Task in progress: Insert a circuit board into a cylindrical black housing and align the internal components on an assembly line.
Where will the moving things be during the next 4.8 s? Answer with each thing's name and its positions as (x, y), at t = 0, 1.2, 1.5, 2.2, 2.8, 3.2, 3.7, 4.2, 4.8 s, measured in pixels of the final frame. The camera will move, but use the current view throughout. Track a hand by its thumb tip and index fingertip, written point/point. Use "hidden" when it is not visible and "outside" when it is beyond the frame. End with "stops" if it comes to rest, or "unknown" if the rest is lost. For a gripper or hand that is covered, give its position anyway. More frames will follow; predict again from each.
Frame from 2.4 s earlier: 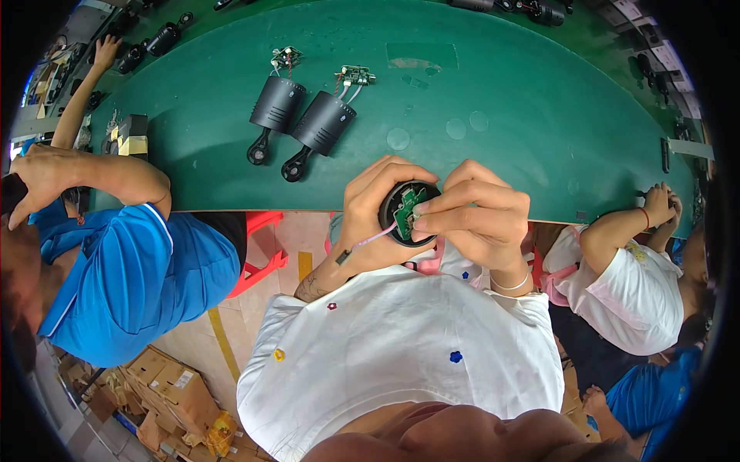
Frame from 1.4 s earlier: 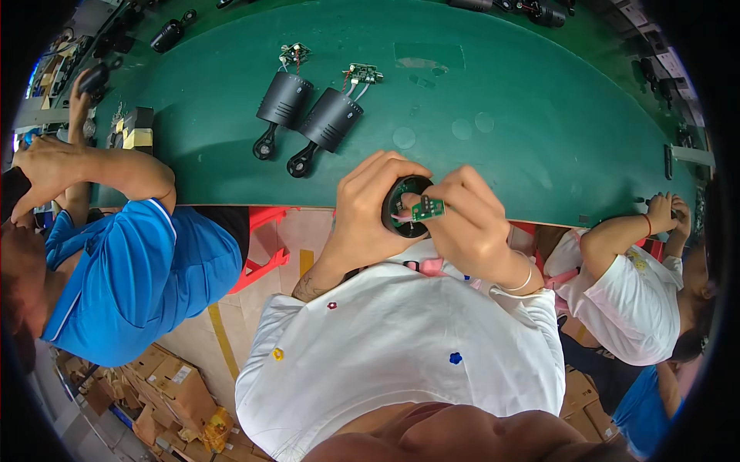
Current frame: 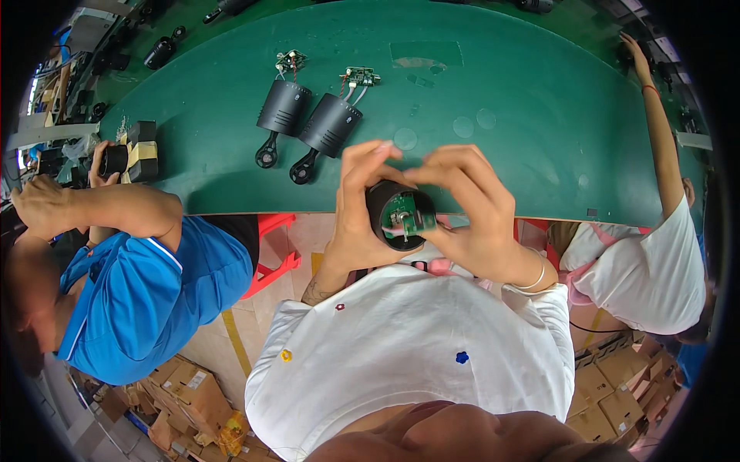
black cylindrical housing with wired circuit board: (399, 215) (395, 223) (396, 231) (398, 248) (405, 231) (436, 217) (449, 222) (442, 227) (449, 237)
left hand: (433, 224)/(404, 153) (424, 215)/(370, 149) (421, 216)/(379, 154) (421, 245)/(407, 155) (428, 225)/(370, 138) (431, 216)/(420, 156) (434, 206)/(415, 176) (446, 212)/(422, 188) (443, 219)/(420, 199)
right hand: (420, 215)/(413, 189) (396, 242)/(370, 192) (393, 249)/(369, 197) (403, 244)/(384, 214) (421, 244)/(418, 207) (433, 219)/(442, 195) (419, 224)/(428, 222) (415, 230)/(420, 227) (415, 236)/(424, 237)

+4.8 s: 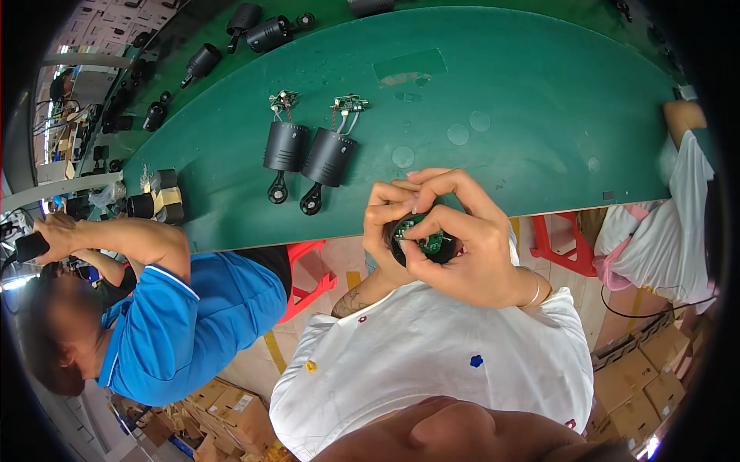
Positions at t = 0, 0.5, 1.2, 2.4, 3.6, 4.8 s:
black cylindrical housing with wired circuit board: (420, 238) (422, 238) (402, 217) (430, 193) outside outside
black cylindrical housing with wired circuit board: (328, 157) (328, 157) (328, 157) (328, 157) (357, 164) (408, 219)
left hand: (440, 225)/(410, 209) (434, 217)/(414, 209) (425, 205)/(403, 194) (450, 204)/(412, 170) (387, 166)/(354, 131) (416, 260)/(402, 181)
right hand: (410, 245)/(416, 244) (414, 247)/(420, 246) (400, 238)/(416, 193) (435, 212)/(430, 155) (399, 112)/(380, 105) (473, 164)/(485, 169)

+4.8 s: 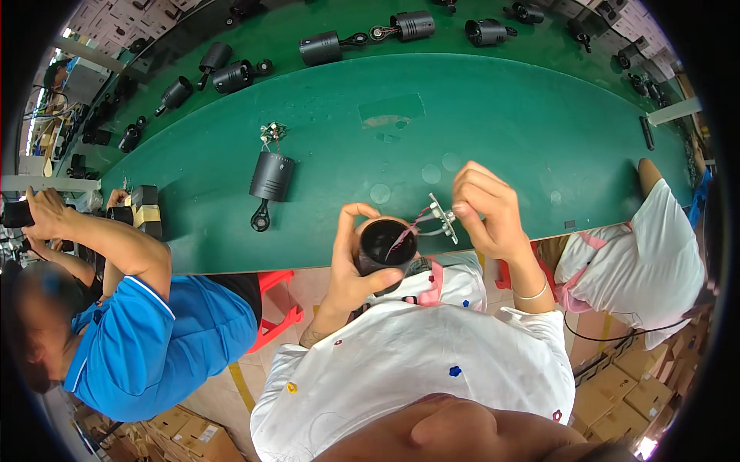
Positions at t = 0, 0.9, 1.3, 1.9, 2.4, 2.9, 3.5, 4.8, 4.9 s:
black cylindrical housing with wired circuit board: (386, 248) (408, 288) (400, 262) (382, 251) (398, 282) (390, 254) (386, 256) (381, 264) (382, 262)
left hand: (392, 286)/(378, 217) (409, 332)/(393, 224) (435, 282)/(407, 216) (423, 267)/(376, 205) (424, 321)/(384, 247) (429, 272)/(387, 209) (416, 243)/(379, 197) (397, 238)/(379, 225) (399, 236)/(381, 223)
right hand: (442, 201)/(452, 205) (407, 232)/(395, 216) (432, 235)/(437, 227) (435, 228)/(453, 236) (395, 222)/(409, 239) (429, 224)/(430, 213) (419, 263)/(405, 261) (401, 271)/(380, 272) (400, 268)/(380, 272)

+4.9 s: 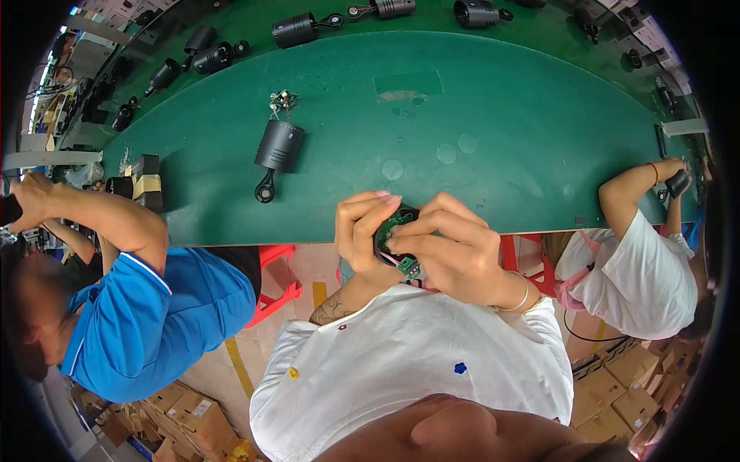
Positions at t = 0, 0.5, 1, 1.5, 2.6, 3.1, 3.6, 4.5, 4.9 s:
black cylindrical housing with wired circuit board: (400, 237) (400, 219) (401, 223) (398, 225) (392, 228) (397, 230) (411, 234) (377, 222) (393, 222)
left hand: (412, 212)/(397, 197) (411, 208)/(395, 180) (408, 207)/(394, 183) (407, 211)/(395, 187) (411, 215)/(374, 188) (413, 215)/(387, 189) (432, 233)/(398, 178) (401, 210)/(369, 187) (409, 219)/(385, 190)
right hand: (412, 246)/(393, 248) (406, 226)/(395, 228) (403, 226)/(393, 225) (402, 229)/(392, 229) (388, 242)/(378, 198) (394, 247)/(384, 201) (408, 247)/(394, 203) (408, 248)/(420, 225) (409, 242)/(422, 231)

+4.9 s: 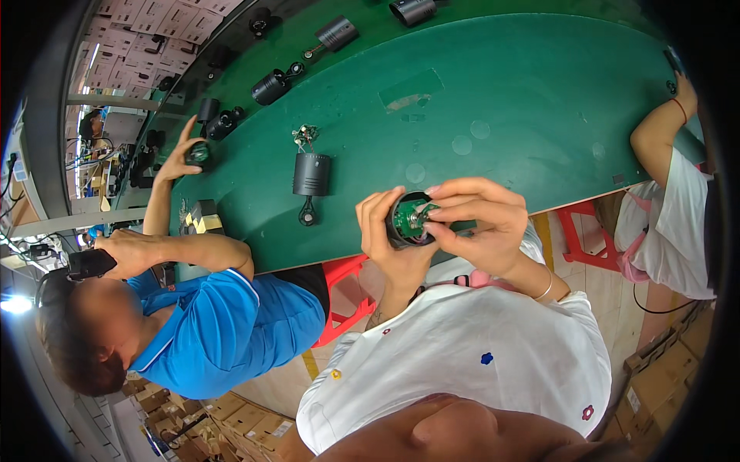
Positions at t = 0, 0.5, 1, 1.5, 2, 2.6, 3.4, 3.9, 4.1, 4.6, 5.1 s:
black cylindrical housing with wired circuit board: (412, 219) (416, 232) (408, 227) (410, 229) (404, 230) (401, 225) (406, 229) (433, 151) (478, 7) outside outside
left hand: (433, 215)/(399, 193) (430, 221)/(407, 213) (422, 214)/(392, 205) (423, 220)/(394, 211) (432, 226)/(392, 206) (423, 226)/(394, 205) (431, 225)/(393, 206) (473, 209)/(446, 171) (514, 269)/(542, 274) (454, 283)/(465, 306) (325, 136)/(292, 124)
right hand: (428, 235)/(432, 222) (414, 247)/(413, 242) (409, 238)/(406, 222) (399, 252)/(402, 198) (410, 254)/(395, 186) (413, 240)/(400, 201) (420, 249)/(391, 189) (452, 180)/(438, 113) (488, 20)/outside (460, 8)/outside (466, 11)/outside

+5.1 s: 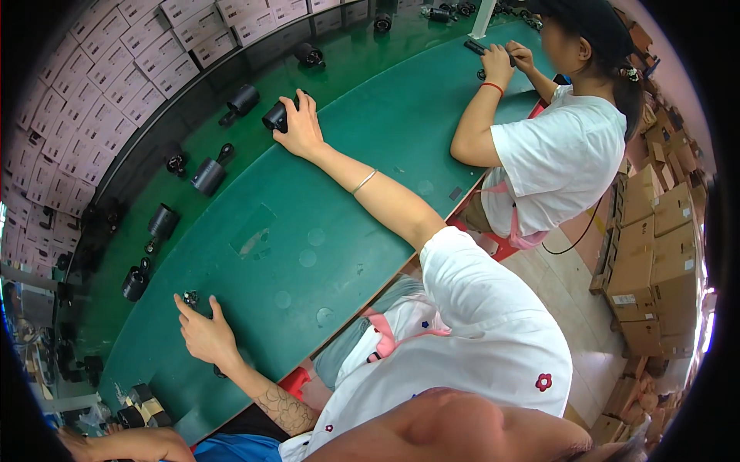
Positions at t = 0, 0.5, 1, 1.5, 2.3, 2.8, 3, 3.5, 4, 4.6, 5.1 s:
black cylindrical housing with wired circuit board: (280, 117) (277, 114) (274, 107) (289, 112) (261, 112) (207, 132) stops
black cylindrical housing with wired circuit board: (208, 336) (214, 333) (217, 337) (214, 341) (225, 334) (224, 317) (231, 316) (266, 301) (275, 289) (268, 303) (304, 299)
left hand: (204, 299)/(175, 297) (209, 316)/(179, 303) (217, 319)/(189, 301) (206, 310)/(177, 310) (226, 315)/(199, 322) (230, 315)/(202, 313) (239, 305)/(206, 296) (281, 294)/(243, 275) (295, 293)/(259, 265) (278, 320)/(253, 259) (307, 311)/(257, 269)
right hand: (278, 132)/(284, 99) (281, 135)/(286, 99) (284, 143)/(287, 104) (275, 153)/(283, 105) (281, 146)/(288, 103) (275, 127)/(273, 108) (246, 235)/(230, 229) (267, 242)/(254, 241) (277, 224)/(292, 226) (254, 236)/(268, 244) (278, 245)/(291, 252)

